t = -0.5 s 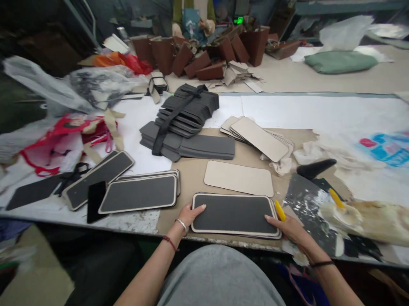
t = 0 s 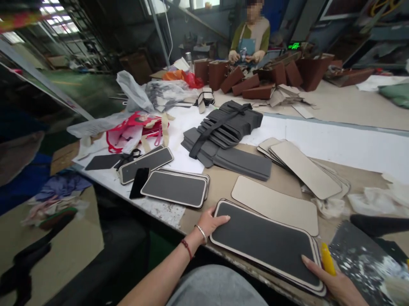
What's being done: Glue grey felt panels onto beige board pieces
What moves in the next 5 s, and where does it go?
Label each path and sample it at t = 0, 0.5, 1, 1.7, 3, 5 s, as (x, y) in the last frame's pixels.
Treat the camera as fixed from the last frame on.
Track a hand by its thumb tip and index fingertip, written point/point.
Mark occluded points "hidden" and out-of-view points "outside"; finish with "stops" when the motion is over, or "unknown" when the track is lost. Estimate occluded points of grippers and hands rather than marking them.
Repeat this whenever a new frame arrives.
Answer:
yellow-handled glue brush: (328, 261) (326, 271) (295, 245) hidden (220, 190) outside
grey felt panel: (263, 243) (230, 221) (237, 227) (235, 238) (169, 186) hidden
stack of felt-covered beige boards: (263, 247) (234, 228) (236, 232) (240, 242) (166, 186) (190, 179)
beige board piece: (273, 205) (273, 205) (273, 205) (273, 205) (273, 205) (264, 216)
left hand: (231, 218)/(226, 213) (215, 209)/(214, 206) (215, 212)/(211, 209) (211, 217)/(208, 210) (153, 174)/(151, 171) (221, 218)/(234, 218)
right hand: (307, 259)/(307, 266) (305, 265)/(313, 278) (276, 243)/(280, 249) unknown

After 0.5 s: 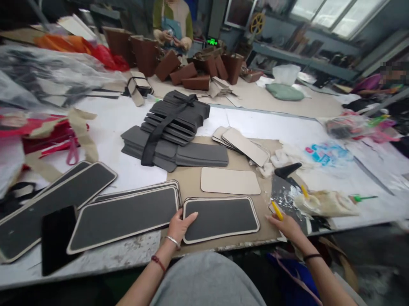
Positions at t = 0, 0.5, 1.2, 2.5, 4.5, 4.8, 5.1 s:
yellow-handled glue brush: (277, 212) (258, 206) hidden (193, 190) (335, 199) (351, 208) (348, 208)
grey felt panel: (219, 218) (223, 219) (234, 233) (123, 218) hidden hidden (152, 202)
stack of felt-covered beige boards: (220, 221) (221, 221) (234, 233) (119, 220) (159, 200) stops
beige board piece: (230, 181) (230, 181) (230, 181) (230, 181) (233, 194) (234, 194) (236, 194)
left hand: (197, 213)/(193, 210) (196, 215)/(189, 213) (198, 225)/(190, 218) (83, 213)/(74, 209) (200, 215)/(212, 210) unknown
right hand: (268, 215)/(273, 220) (249, 211)/(250, 214) unknown

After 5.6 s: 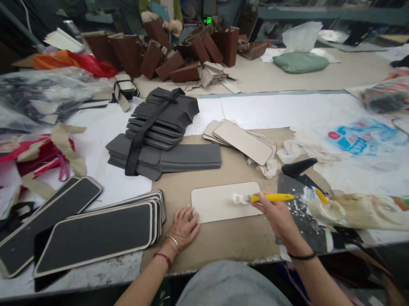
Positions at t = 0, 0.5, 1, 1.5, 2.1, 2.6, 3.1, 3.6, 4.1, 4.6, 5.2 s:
yellow-handled glue brush: (267, 198) (215, 190) (278, 189) (273, 206) (222, 212) (220, 198) (230, 212) (245, 223) (238, 219) (273, 196) (282, 198)
right hand: (260, 195)/(258, 196) (211, 187)/(211, 190) (271, 185)/(270, 188) (270, 203)/(268, 201) (215, 212)/(213, 213) (216, 195)/(214, 197) (228, 209)/(225, 210) (241, 222)/(237, 221) (230, 218)/(228, 217) (268, 192)/(266, 194) (276, 193)/(274, 195)

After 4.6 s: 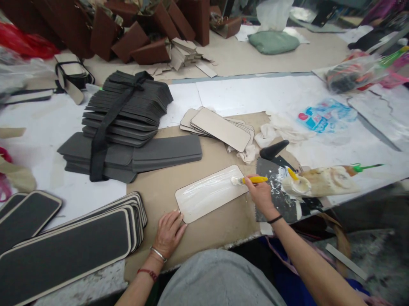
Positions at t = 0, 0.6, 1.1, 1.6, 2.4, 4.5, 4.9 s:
yellow-handled glue brush: (252, 180) (260, 181) (233, 153) (198, 146) (192, 143) (218, 138) (216, 157)
grey felt panel: hidden hidden hidden hidden (171, 147) (184, 145) (187, 146)
grey felt panel: (167, 150) (167, 150) (167, 150) (167, 150) (167, 142) (192, 140) (192, 143)
grey felt panel: hidden hidden hidden hidden (169, 145) (188, 143) (190, 145)
left hand: (183, 225)/(184, 217) (181, 224)/(182, 216) (178, 214)/(179, 210) (179, 174)/(173, 163) (177, 176)/(172, 164) (176, 162)/(181, 167) (204, 162)/(211, 176)
right hand: (247, 178)/(246, 179) (254, 178)/(253, 179) (231, 153)/(229, 159) (193, 151)/(202, 151) (197, 145)/(201, 145) (215, 150)/(211, 149) (213, 163)/(210, 163)

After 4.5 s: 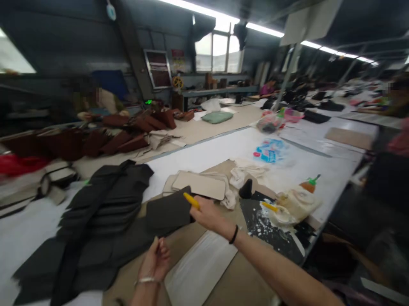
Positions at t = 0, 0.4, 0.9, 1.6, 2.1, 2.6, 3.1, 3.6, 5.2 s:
yellow-handled glue brush: (192, 201) (195, 219) (213, 196) (248, 236) (220, 229) (202, 268) (204, 274) hidden (196, 272)
grey felt panel: (168, 214) (171, 214) (168, 213) (107, 225) (121, 224) stops
grey felt panel: (170, 211) (171, 213) (197, 197) (205, 230) outside outside outside outside (99, 297)
grey felt panel: (169, 212) (171, 214) (175, 208) (161, 223) (146, 271) (169, 282) (173, 253) hidden hidden
left hand: (160, 239)/(165, 244) (186, 228)/(196, 241) (140, 223)/(140, 231) (171, 248)/(142, 213) outside outside outside outside unknown
right hand: (192, 212)/(188, 212) (193, 226)/(191, 227) (212, 201)/(211, 202) (233, 235)/(220, 230) (213, 227)/(207, 240) (191, 260)/(197, 274) (201, 283)/(205, 277) unknown

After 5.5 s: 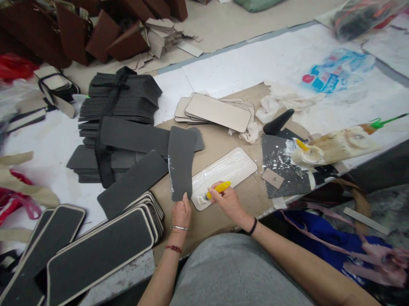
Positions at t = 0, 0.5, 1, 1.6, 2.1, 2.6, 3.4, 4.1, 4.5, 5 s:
yellow-handled glue brush: (217, 190) (271, 165) (248, 161) (239, 181) (259, 147) (253, 141) (248, 157) stops
grey felt panel: (181, 163) (181, 165) (181, 173) (182, 173) (182, 154) (212, 177) (219, 182) stops
left hand: (185, 195)/(189, 201) (186, 198)/(186, 197) (185, 207)/(185, 202) (183, 208)/(184, 203) (169, 199)/(175, 182) (175, 206)/(186, 193) (184, 204)/(181, 197) (190, 196)/(186, 200) stops
right hand: (211, 188)/(212, 191) (264, 163)/(263, 164) (242, 161)/(240, 160) (237, 175)/(236, 175) (250, 145)/(246, 153) (240, 143)/(245, 147) (246, 162)/(247, 161) stops

